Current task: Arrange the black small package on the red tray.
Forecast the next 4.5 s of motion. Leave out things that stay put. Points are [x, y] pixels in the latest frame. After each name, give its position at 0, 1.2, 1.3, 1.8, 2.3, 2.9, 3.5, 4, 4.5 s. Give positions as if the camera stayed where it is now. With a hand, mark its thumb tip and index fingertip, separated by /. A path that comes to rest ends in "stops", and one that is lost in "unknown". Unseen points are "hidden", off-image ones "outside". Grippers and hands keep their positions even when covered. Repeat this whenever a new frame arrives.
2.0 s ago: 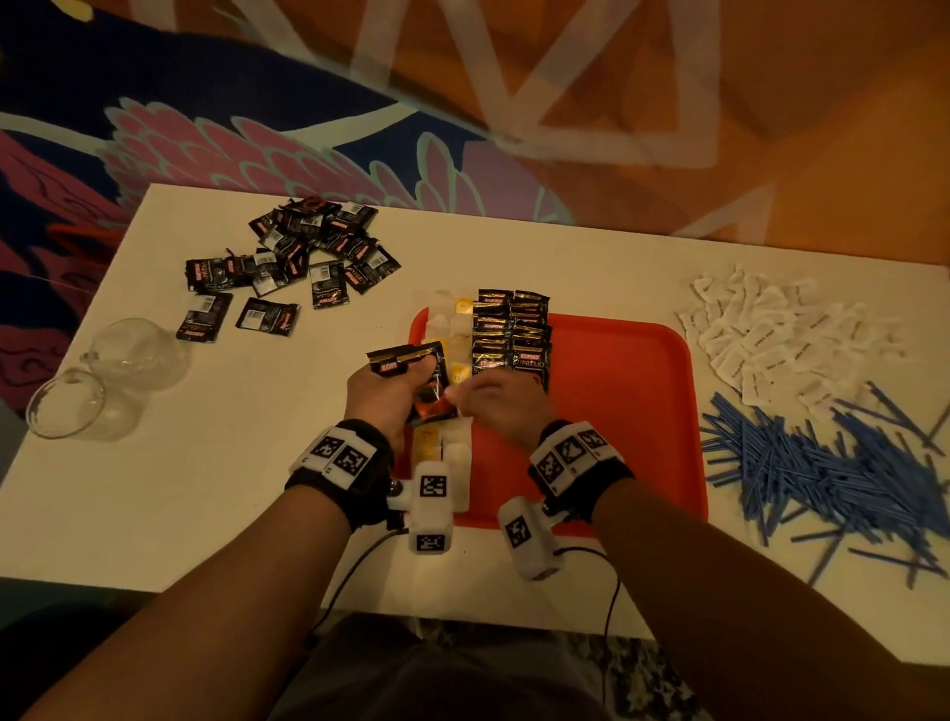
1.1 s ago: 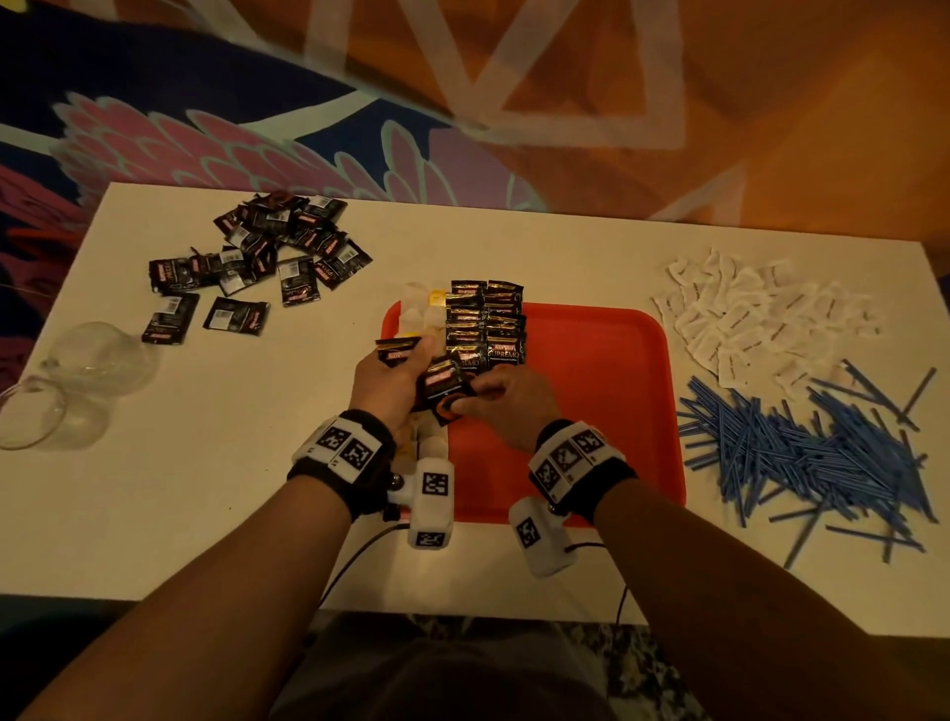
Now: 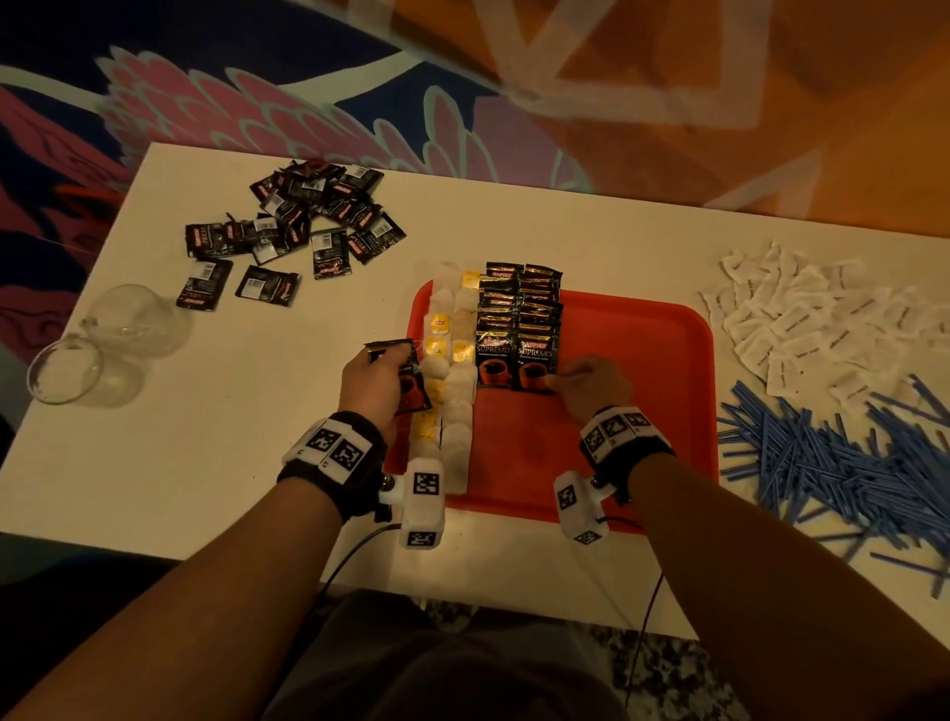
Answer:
black coffee sachet: [404, 375] [463, 385] [462, 391] [499, 379] stops
bunch of black coffee sachets: hidden hidden hidden hidden hidden hidden [287, 287] [282, 355] [287, 376]
left hand: [407, 345]/[415, 346] [453, 349]/[459, 348] [459, 357]/[461, 350] [420, 356]/[419, 350] [392, 368]/[395, 361] [331, 286]/[316, 260] [301, 324]/[290, 286] [265, 388]/[219, 339] [283, 405]/[275, 365]
right hand: [545, 372]/[561, 371] [472, 403]/[477, 393] [473, 407]/[477, 401] [512, 391]/[520, 384] [506, 384]/[521, 389] [481, 365]/[490, 371] [384, 356]/[392, 360] [289, 359]/[305, 306] [295, 376]/[309, 362]

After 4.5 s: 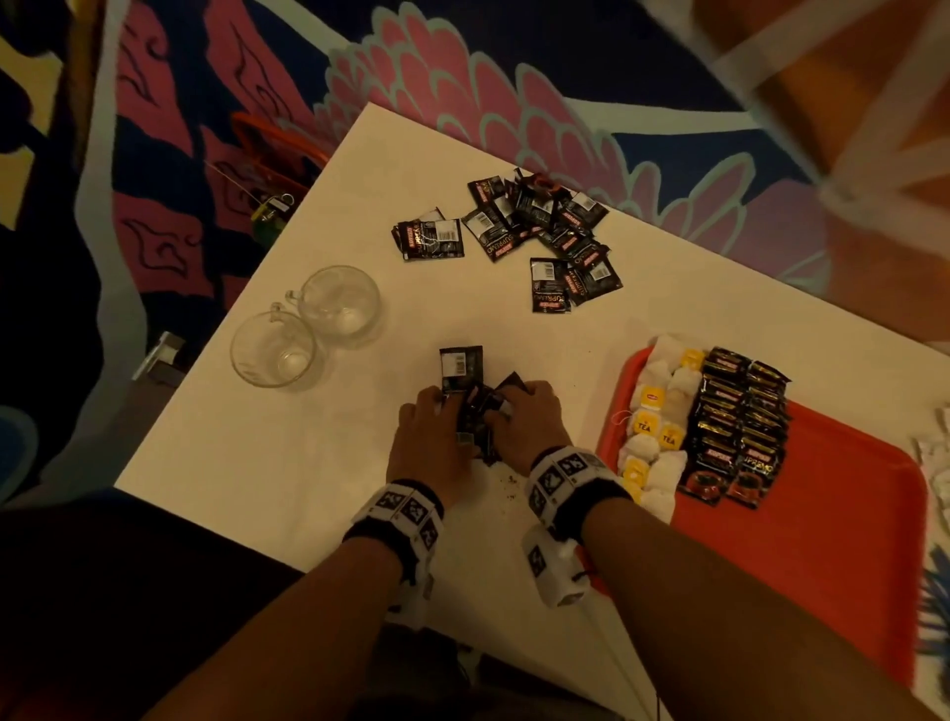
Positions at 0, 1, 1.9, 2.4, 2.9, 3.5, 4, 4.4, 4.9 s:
bunch of black coffee sachets: [477, 407] [483, 424] [500, 429] [601, 428] [711, 468] [794, 489] [766, 463] [781, 479] [817, 464]
left hand: [469, 439]/[464, 390] [465, 444]/[430, 429] [493, 408]/[482, 402] [603, 411]/[618, 395] [719, 449]/[729, 437] [819, 473]/[797, 440] [778, 457]/[770, 419] [786, 425]/[789, 434] [836, 432]/[852, 430]
right hand: [492, 412]/[497, 396] [500, 404]/[499, 401] [490, 426]/[489, 408] [607, 432]/[601, 406] [868, 407]/[868, 380] [834, 480]/[892, 459] [903, 472]/[937, 435] [822, 473]/[854, 449] [864, 416]/[874, 402]

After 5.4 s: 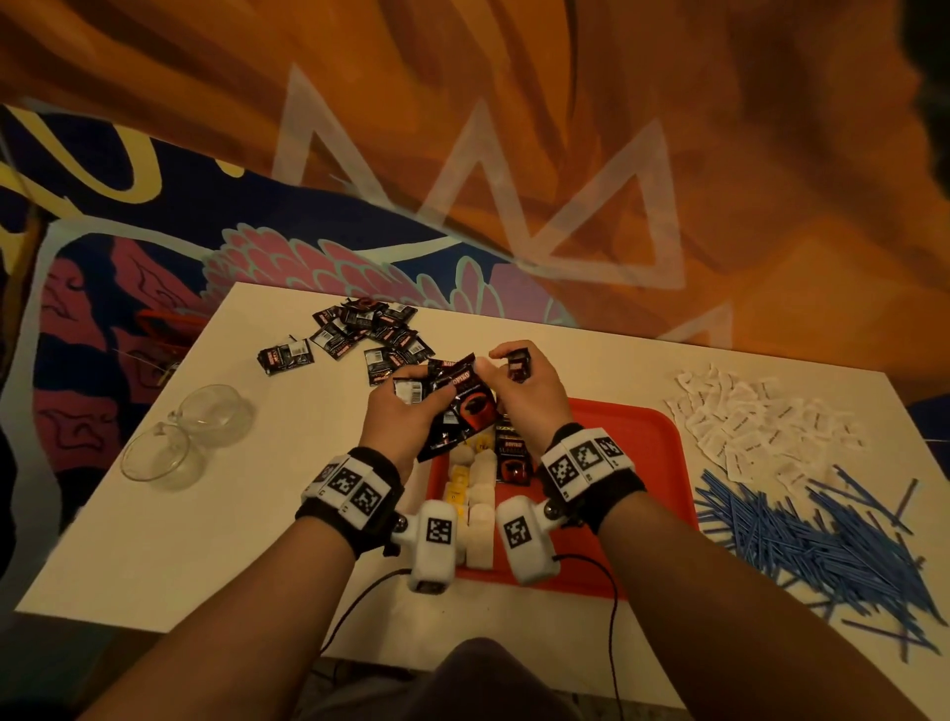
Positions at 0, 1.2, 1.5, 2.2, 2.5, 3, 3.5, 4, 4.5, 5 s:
bunch of black coffee sachets: [453, 404] [453, 399] [444, 399] [451, 400] [452, 405] [439, 400] [447, 419] [447, 417] [466, 409] [449, 378]
left hand: [452, 390]/[437, 371] [438, 387]/[442, 364] [436, 383]/[440, 365] [451, 374]/[446, 366] [454, 367]/[452, 372] [442, 378]/[440, 370] [443, 408]/[456, 395] [443, 403]/[453, 393] [451, 393]/[463, 385] [434, 368]/[430, 360]
right hand: [469, 358]/[484, 358] [471, 379]/[483, 385] [457, 390]/[458, 372] [441, 413]/[461, 406] [444, 422]/[446, 399] [496, 399]/[493, 359] [485, 373]/[493, 370] [484, 437]/[459, 422] [460, 401]/[469, 388] [499, 389]/[501, 366]

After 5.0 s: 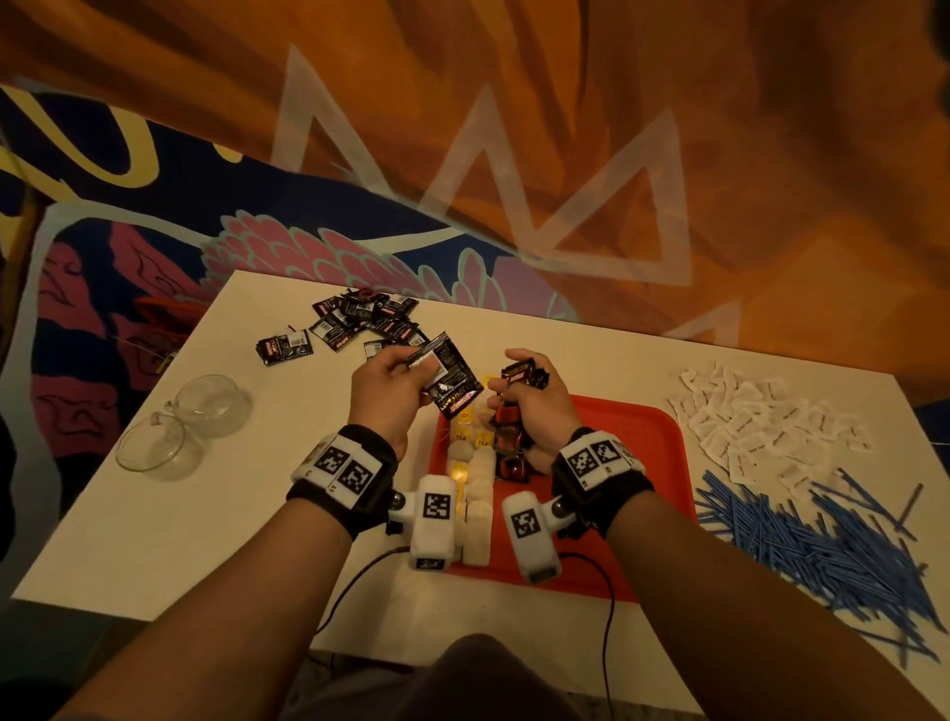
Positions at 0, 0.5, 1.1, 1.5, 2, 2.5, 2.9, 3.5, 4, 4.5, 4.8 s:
bunch of black coffee sachets: [448, 375] [501, 406] [481, 395] [472, 390] [475, 399] [459, 386] [448, 365] [474, 408] [447, 469] [447, 479] [454, 480]
black coffee sachet: hidden hidden hidden hidden hidden hidden [488, 410] [502, 453] [551, 467] stops
left hand: [432, 364]/[429, 356] [483, 421]/[497, 410] [476, 401]/[479, 399] [488, 392]/[490, 365] [473, 375]/[502, 376] [473, 391]/[484, 373] [482, 380]/[477, 361] [504, 417]/[505, 412] [462, 455]/[468, 440] [456, 473]/[457, 463] [469, 477]/[466, 464]
right hand: [499, 387]/[502, 363] [486, 376]/[490, 365] [467, 390]/[487, 344] [462, 442]/[447, 371] [442, 436]/[444, 372] [475, 392]/[495, 382] [486, 420]/[488, 410] [508, 469]/[516, 472] [564, 480]/[571, 476] [557, 465]/[564, 462] [565, 464]/[569, 462]

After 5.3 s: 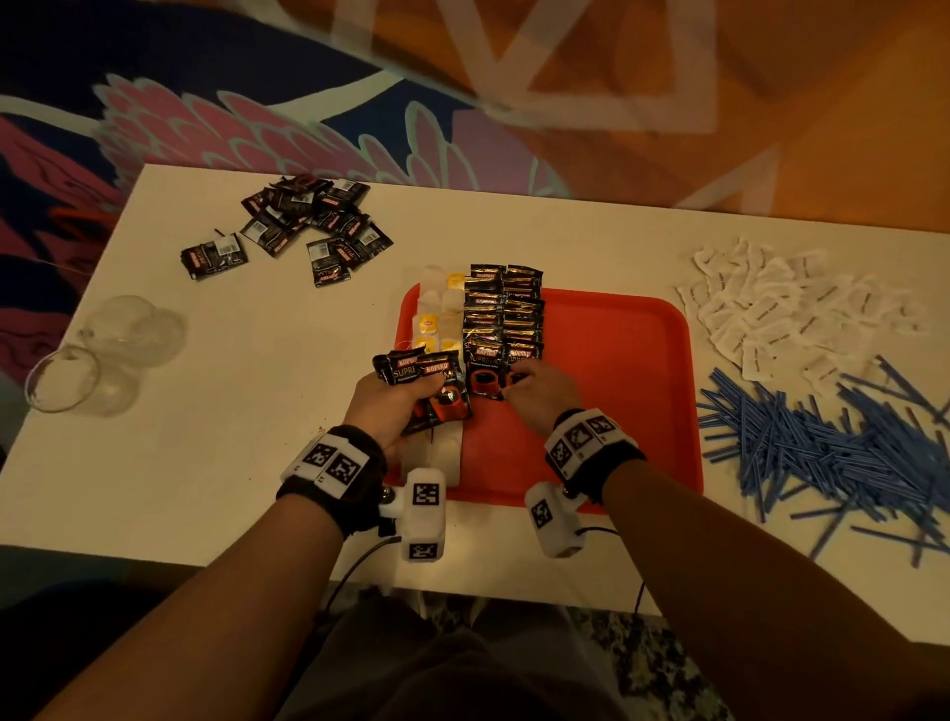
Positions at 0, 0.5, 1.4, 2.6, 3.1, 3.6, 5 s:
bunch of black coffee sachets: [425, 385] [407, 387] [389, 342] [386, 373] [410, 338] [431, 345] [443, 391]
black coffee sachet: hidden hidden [439, 386] [480, 379] hidden hidden [481, 379]
black coffee sachet: hidden hidden hidden hidden [446, 367] [459, 380] [521, 383]
left hand: [451, 378]/[440, 367] [425, 383]/[419, 368] [420, 335]/[420, 336] [395, 360]/[408, 357] [446, 330]/[442, 328] [465, 352]/[462, 345] [451, 374]/[461, 375]
right hand: [508, 385]/[509, 364] [488, 373]/[499, 360] [458, 399]/[452, 392] [492, 383]/[504, 381] [448, 375]/[453, 363] [473, 392]/[475, 378] [540, 391]/[548, 381]

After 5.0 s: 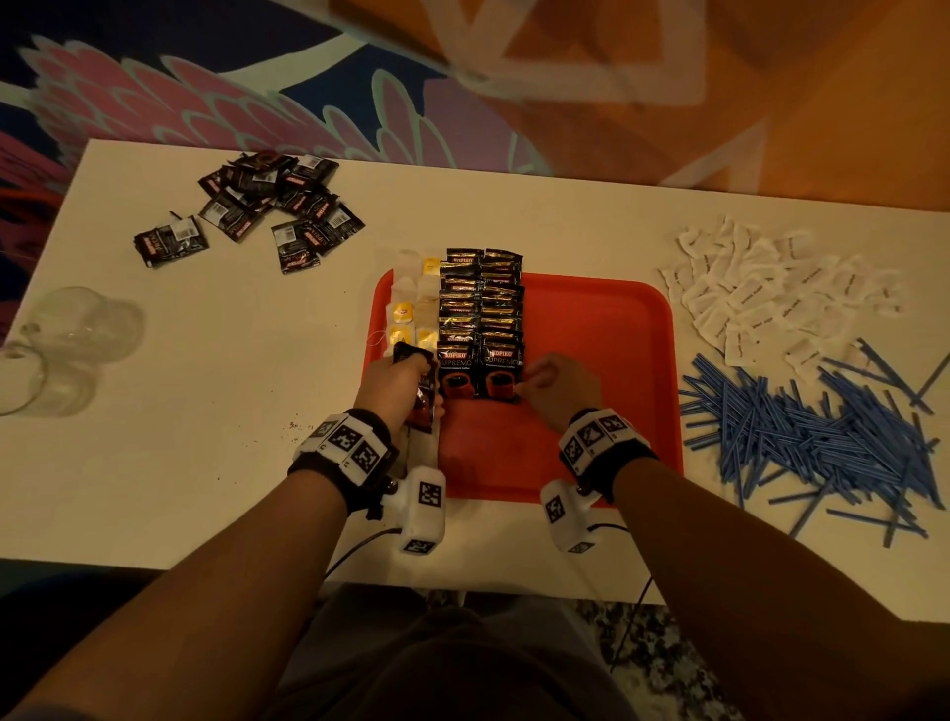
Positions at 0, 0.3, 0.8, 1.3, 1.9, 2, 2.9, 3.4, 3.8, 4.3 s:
bunch of black coffee sachets: [417, 385] [416, 361] [388, 356] [363, 376] hidden hidden hidden hidden hidden hidden
black coffee sachet: hidden hidden [432, 380] [447, 394] [457, 382] [457, 384] hidden hidden [462, 385] [462, 385]
black coffee sachet: hidden hidden hidden hidden [340, 407] [341, 407] [424, 389] [467, 395] [505, 386] [499, 387]
left hand: [425, 366]/[436, 368] [439, 348]/[437, 335] [421, 343]/[425, 344] [387, 352]/[395, 364] [352, 385]/[361, 387] [352, 386]/[361, 386] [420, 354]/[424, 343] [456, 362]/[456, 353] [452, 384]/[451, 370] [459, 388]/[450, 375]
right hand: [519, 382]/[527, 371] [458, 369]/[467, 380] [441, 393]/[445, 379] [462, 413]/[466, 407] [469, 401]/[481, 397] [469, 401]/[479, 397] [442, 398]/[444, 386] [478, 413]/[485, 403] [516, 401]/[524, 397] [516, 384]/[529, 372]

